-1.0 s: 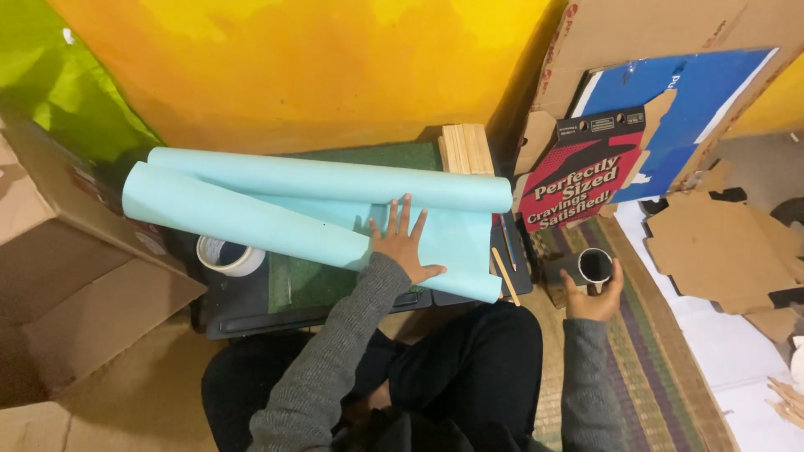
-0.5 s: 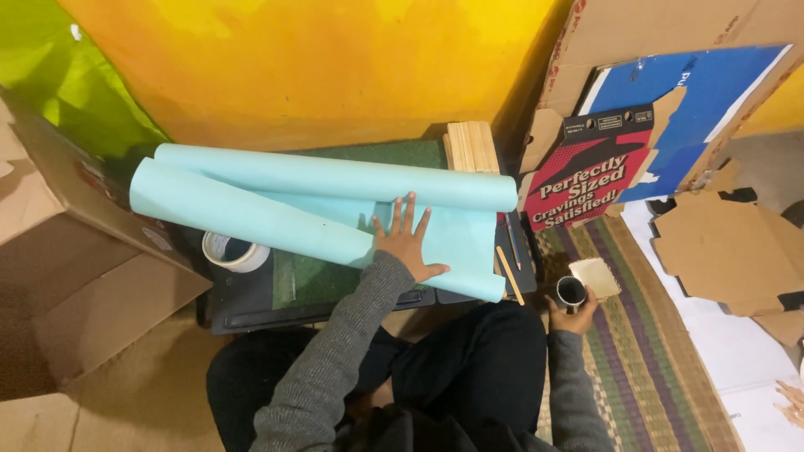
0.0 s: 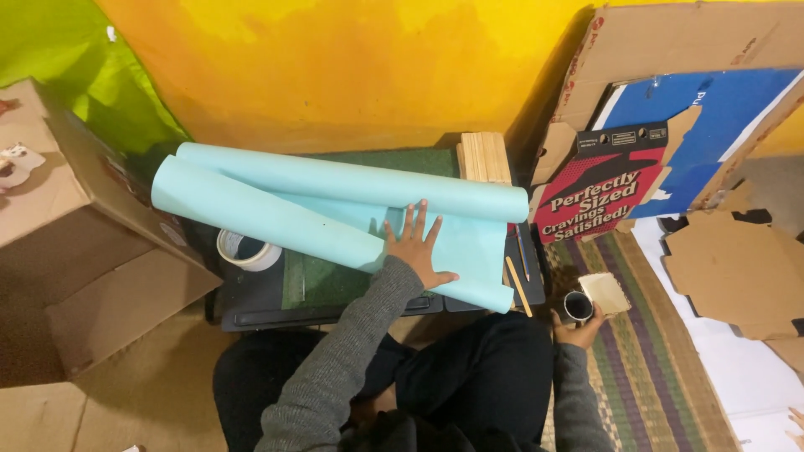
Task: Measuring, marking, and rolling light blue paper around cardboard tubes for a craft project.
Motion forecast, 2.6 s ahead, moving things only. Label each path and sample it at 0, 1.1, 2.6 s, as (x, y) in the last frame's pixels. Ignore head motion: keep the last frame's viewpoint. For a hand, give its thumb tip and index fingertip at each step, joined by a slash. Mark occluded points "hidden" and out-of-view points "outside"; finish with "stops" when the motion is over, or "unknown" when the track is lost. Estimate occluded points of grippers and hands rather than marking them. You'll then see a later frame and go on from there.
light blue paper roll: (342, 213) (338, 217) (400, 205)
left hand: (456, 273)/(438, 216) (458, 274)/(442, 226) (401, 323)/(390, 336)
right hand: (551, 308)/(598, 298) (469, 216)/(483, 165) (553, 262)/(575, 236)

